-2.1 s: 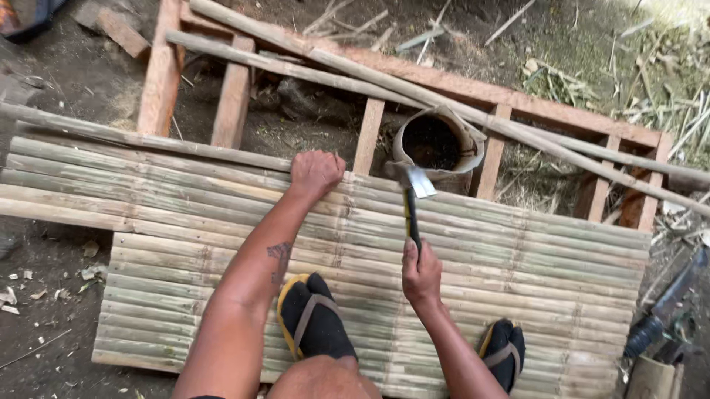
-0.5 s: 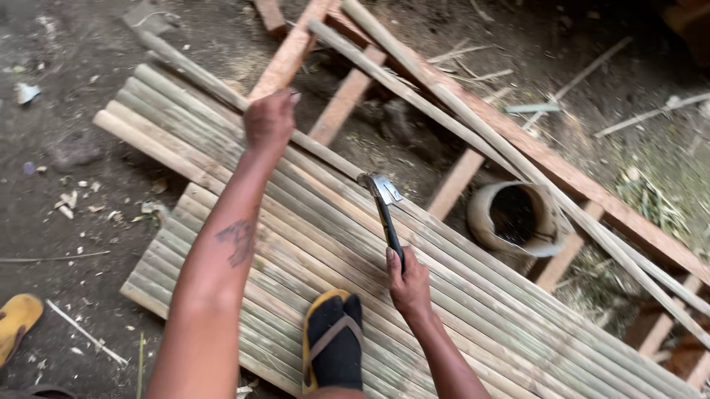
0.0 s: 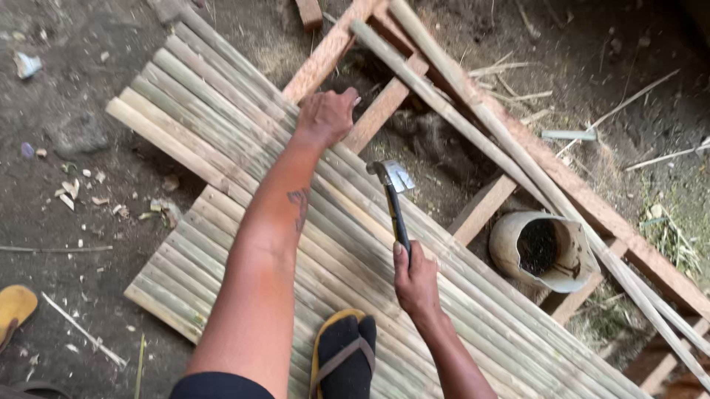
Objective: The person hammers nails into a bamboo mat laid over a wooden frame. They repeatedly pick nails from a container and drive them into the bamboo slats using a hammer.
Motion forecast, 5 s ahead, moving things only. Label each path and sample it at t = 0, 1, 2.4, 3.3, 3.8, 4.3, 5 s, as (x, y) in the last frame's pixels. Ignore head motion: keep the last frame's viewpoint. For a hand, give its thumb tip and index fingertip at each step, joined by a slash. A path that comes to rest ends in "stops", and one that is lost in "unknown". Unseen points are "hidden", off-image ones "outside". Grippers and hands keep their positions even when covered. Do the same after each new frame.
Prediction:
claw hammer with yellow and black handle: (395, 206) (387, 177) (412, 236) (437, 290) (412, 205) (335, 121) (334, 91)
long weathered bamboo slat: (399, 199) (407, 208) (414, 214) (400, 197) stops
left hand: (350, 96)/(349, 101) (353, 153)/(359, 150) (333, 132)/(325, 121) (538, 256)/(536, 251) (357, 144)/(362, 137) (269, 91)/(271, 81) (259, 97)/(263, 74)
right hand: (397, 242)/(400, 253) (385, 222)/(393, 238) (415, 277)/(421, 283) (459, 327)/(452, 336) (419, 255)/(421, 264) (325, 159)/(337, 181) (321, 166)/(325, 185)

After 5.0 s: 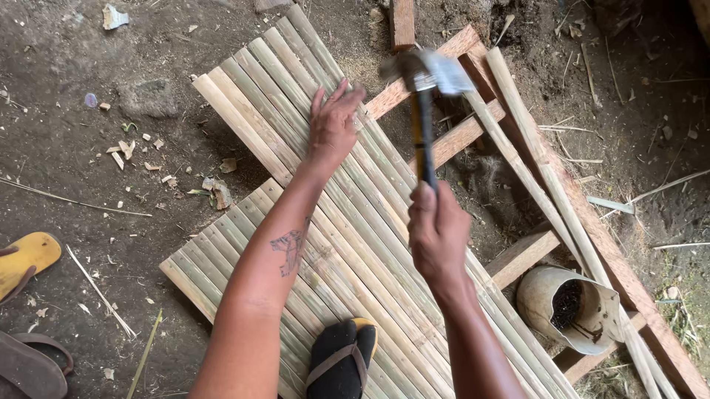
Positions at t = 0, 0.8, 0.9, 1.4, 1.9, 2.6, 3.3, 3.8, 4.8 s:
claw hammer with yellow and black handle: (423, 122) (417, 102) (459, 128) (396, 138) outside outside stops
long grey-green bamboo slat: (560, 227) (560, 227) (560, 227) (560, 227) (560, 227) (560, 227) (560, 227) (560, 227) (540, 323)
long pale tapered bamboo slat: (577, 227) (577, 227) (577, 227) (577, 227) (577, 227) (577, 227) (568, 334) (560, 301) (520, 220)
left hand: (350, 112)/(361, 92) (340, 114)/(350, 78) (341, 117)/(348, 77) (352, 118)/(347, 81) (493, 285)/(492, 284) (562, 336)/(558, 329) (585, 365)/(575, 359) (594, 358)/(585, 352) (558, 315)/(564, 309)
right hand: (426, 195)/(418, 212) (420, 156)/(418, 170) (433, 171)/(419, 172) (414, 185)/(418, 197) outside outside outside (621, 396)/(633, 376) outside

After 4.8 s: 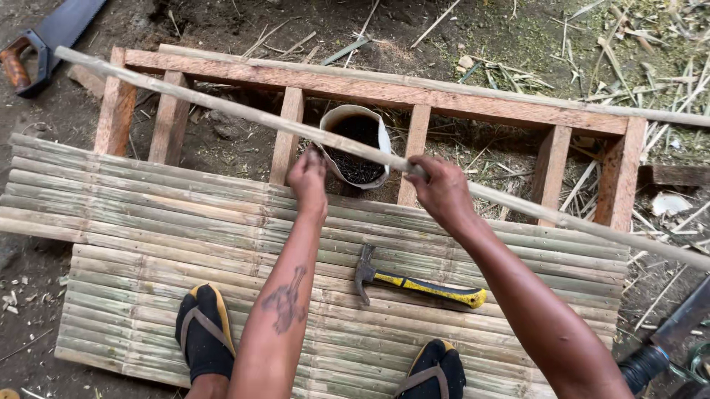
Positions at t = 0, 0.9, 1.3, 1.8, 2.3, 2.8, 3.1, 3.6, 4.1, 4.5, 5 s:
claw hammer with yellow and black handle: (413, 285) (413, 285) (421, 285) (504, 304) (504, 304) (499, 307) (562, 329) (658, 316) (635, 304) (648, 310) outside
long grey-green bamboo slat: (388, 160) (348, 189) (355, 197) (407, 209) (409, 209) (443, 220) (457, 225) (460, 227) (463, 228) (449, 222) (447, 234)
left hand: (313, 150)/(317, 142) (313, 166)/(311, 161) (393, 205)/(402, 199) (509, 215)/(505, 215) (485, 216)/(481, 218) (539, 234)/(540, 230) (649, 256)/(652, 254) (650, 265)/(652, 264) (648, 265)/(663, 262) (631, 265)/(608, 264) (637, 269)/(617, 265)
right hand: (409, 176)/(410, 165) (386, 195)/(394, 176) (429, 296)/(439, 274) outside (663, 266)/(664, 266) (545, 328)/(562, 317) (621, 374)/(637, 375) (702, 365)/(670, 366) (661, 350)/(641, 359) (677, 355)/(654, 363) outside

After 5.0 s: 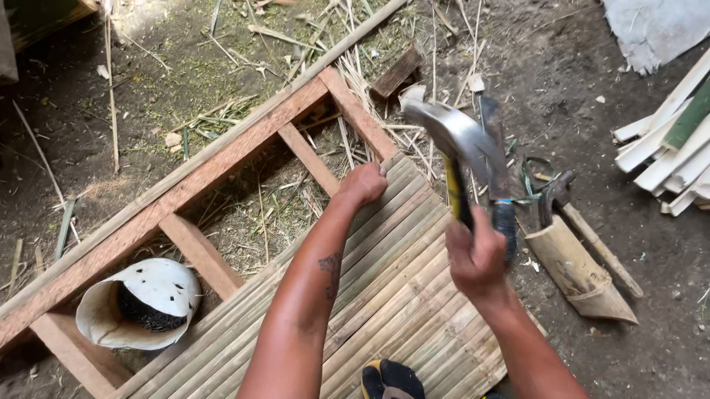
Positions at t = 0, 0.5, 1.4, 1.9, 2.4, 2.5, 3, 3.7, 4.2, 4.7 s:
claw hammer with yellow and black handle: (457, 172) (421, 175) (263, 291) (297, 262) (388, 222) (391, 220) (380, 213) (482, 212) (437, 210) (348, 221)
long grey-green bamboo slat: (261, 279) (250, 281) (214, 313) (214, 313) (214, 313) (214, 313) (214, 313) (222, 309) (216, 314) (110, 388)
left hand: (385, 168)/(379, 172) (383, 172)/(381, 173) (156, 298)/(159, 294) (120, 303)/(110, 313) (325, 195)/(328, 191) (338, 193)/(337, 189) (343, 196)/(345, 191) (329, 199)/(327, 218) (325, 200)/(326, 222) (270, 229)/(271, 222)
right hand: (452, 216)/(453, 220) (441, 209)/(447, 212) (266, 327)/(289, 326) (297, 305)/(320, 315) (387, 260)/(400, 272) (395, 259)/(404, 274) (388, 256)/(397, 268) (446, 285)/(432, 283) (403, 263)/(402, 251) (348, 266)/(362, 271)

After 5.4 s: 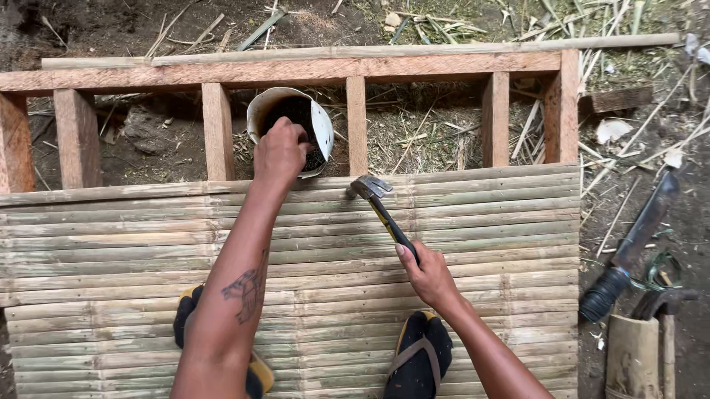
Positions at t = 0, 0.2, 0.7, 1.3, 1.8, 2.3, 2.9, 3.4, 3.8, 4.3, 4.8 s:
claw hammer with yellow and black handle: (386, 219) (396, 217) (392, 209) (406, 215) (438, 200) (377, 206) (348, 193) (344, 202) (264, 192) (245, 194) (225, 194)
long grey-green bamboo slat: (250, 186) (250, 186) (250, 186) (240, 189) (234, 191) (238, 181) (212, 186) (212, 186) (212, 186) (198, 178) (183, 177)
left hand: (306, 146)/(303, 138) (315, 158)/(321, 152) (350, 181)/(348, 178) (335, 187)/(334, 178) (330, 181)/(332, 187) (328, 187)/(330, 182) (285, 132)/(288, 131) (284, 137)/(287, 130) (172, 147)/(180, 150) (214, 170)/(220, 166) (214, 172)/(220, 167)
right hand: (399, 247)/(410, 264) (405, 247)/(411, 260) (407, 253)/(412, 271) (423, 269)/(422, 281) (433, 261)/(415, 254) (393, 242)/(403, 246) (363, 220)/(375, 228) (365, 230)/(389, 242) (292, 228)/(320, 237) (253, 224)/(277, 240) (230, 229)/(251, 242)

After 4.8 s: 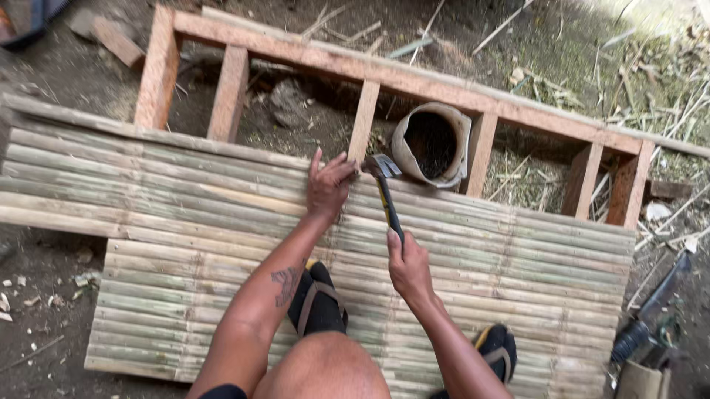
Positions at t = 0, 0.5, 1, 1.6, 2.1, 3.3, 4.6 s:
claw hammer with yellow and black handle: (388, 199) (429, 216) (377, 210) (395, 229) (396, 225) (239, 174) (204, 130)
long grey-green bamboo slat: (311, 167) (314, 174) (313, 172) (315, 174) (315, 174) (285, 155) (277, 149)
left hand: (355, 173)/(359, 170) (328, 168)/(319, 170) (328, 171)/(319, 175) (382, 140)/(382, 139) (423, 150)/(423, 148) (174, 115)/(179, 117) (179, 139)/(184, 124)
right hand: (392, 232)/(396, 247) (406, 246)/(409, 223) (391, 244)/(398, 232) (404, 256)/(411, 264) (402, 250)/(408, 258) (262, 206)/(279, 213) (234, 180)/(251, 200)

